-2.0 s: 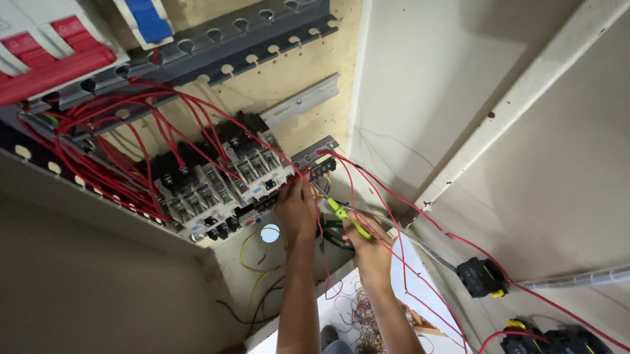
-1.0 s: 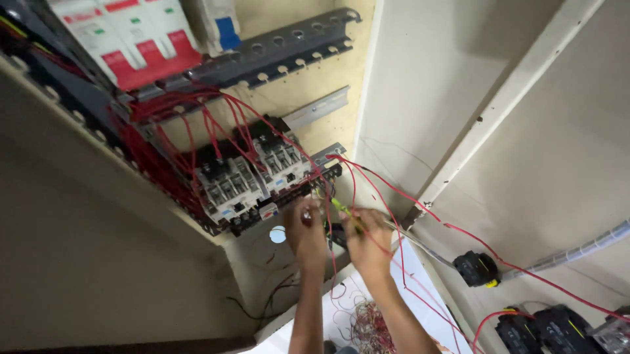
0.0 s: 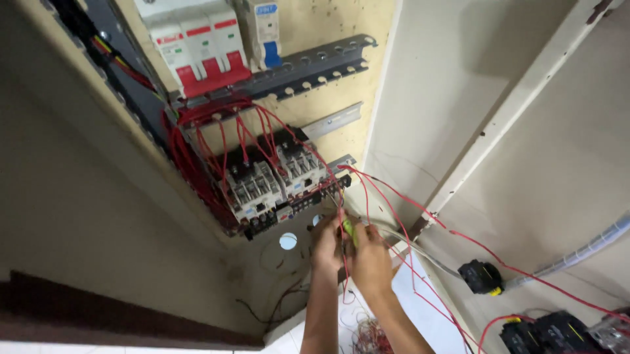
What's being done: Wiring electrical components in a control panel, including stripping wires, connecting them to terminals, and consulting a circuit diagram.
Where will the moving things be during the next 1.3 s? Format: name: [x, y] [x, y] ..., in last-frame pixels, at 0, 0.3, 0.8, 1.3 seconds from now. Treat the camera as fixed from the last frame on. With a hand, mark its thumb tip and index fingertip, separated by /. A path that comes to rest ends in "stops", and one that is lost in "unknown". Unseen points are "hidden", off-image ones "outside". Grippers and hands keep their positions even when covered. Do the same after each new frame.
left hand: [343, 212]/[344, 217] [340, 199]/[343, 211] [341, 204]/[344, 212] [349, 203]/[348, 208]
right hand: [344, 239]/[354, 234] [347, 226]/[357, 217] [352, 216]/[354, 218] [356, 232]/[366, 226]

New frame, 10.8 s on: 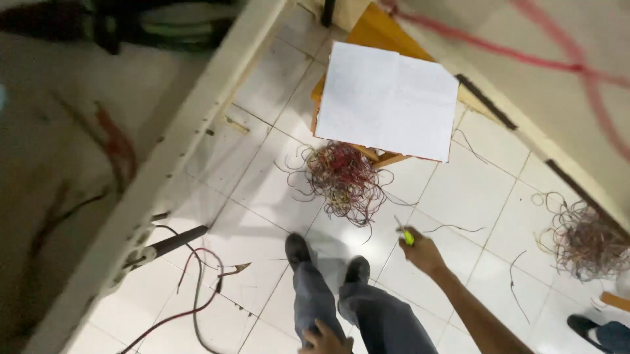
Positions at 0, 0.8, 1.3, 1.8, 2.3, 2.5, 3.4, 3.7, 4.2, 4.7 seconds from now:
lime-green screwdriver: [406, 234] [347, 131] [344, 134] [356, 112] [344, 80] [351, 63] [362, 45] stops
right hand: [402, 240]/[397, 231] [348, 137]/[342, 107] [347, 139]/[339, 109] [355, 118]/[349, 92] [339, 85]/[337, 70] [340, 71]/[335, 64] [351, 55]/[342, 54] stops

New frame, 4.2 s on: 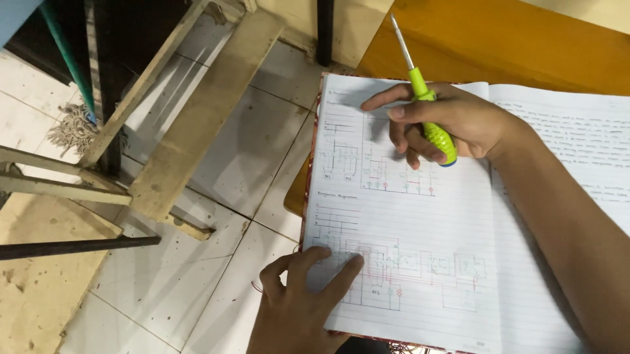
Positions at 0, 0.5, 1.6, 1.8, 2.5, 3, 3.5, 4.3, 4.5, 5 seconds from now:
left hand: [357, 322]/[356, 260] [357, 320]/[354, 253] [357, 316]/[361, 276] [354, 319]/[361, 278] [355, 319]/[361, 283] [356, 306]/[365, 279] [356, 303]/[369, 277] [378, 293]/[408, 280] [395, 294]/[426, 286] [433, 314]/[448, 316]

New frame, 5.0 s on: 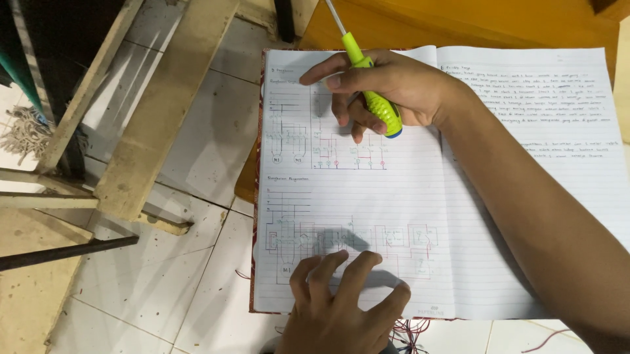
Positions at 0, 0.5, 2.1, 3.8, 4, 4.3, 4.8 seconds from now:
lime-green screwdriver: [359, 61] [361, 61] [356, 62] [233, 188] [403, 285] hidden hidden
left hand: [385, 288]/[398, 288] [402, 282]/[411, 280] [388, 288]/[415, 276] unknown
right hand: [328, 88]/[303, 87] [329, 89]/[304, 87] [325, 89]/[300, 87] [238, 223]/[223, 176] [415, 314]/[411, 263] outside unknown

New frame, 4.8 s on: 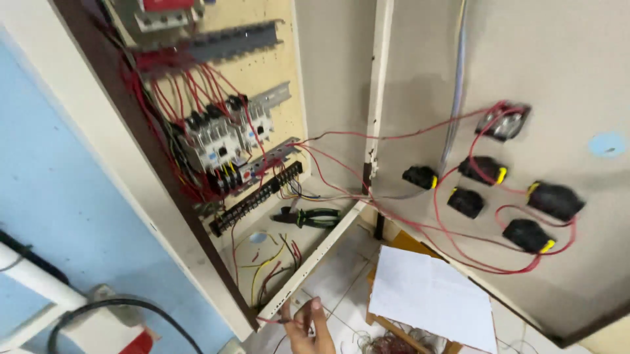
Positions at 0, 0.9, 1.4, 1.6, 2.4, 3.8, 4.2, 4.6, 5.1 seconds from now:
long loose red wire: [234, 246] [215, 225] [243, 215] [239, 213] [238, 200] [209, 203] [213, 201] [223, 202] [145, 172]
left hand: [327, 329]/[322, 323] [272, 220]/[222, 200] [273, 189]/[246, 173] [265, 180]/[257, 175] [258, 186]/[266, 183] [229, 193]/[224, 181] [235, 195]/[229, 183] [246, 187]/[242, 181] [150, 148]/[150, 146]
right hand: [320, 343]/[301, 323] outside outside outside outside outside outside outside [174, 160]/[157, 155]

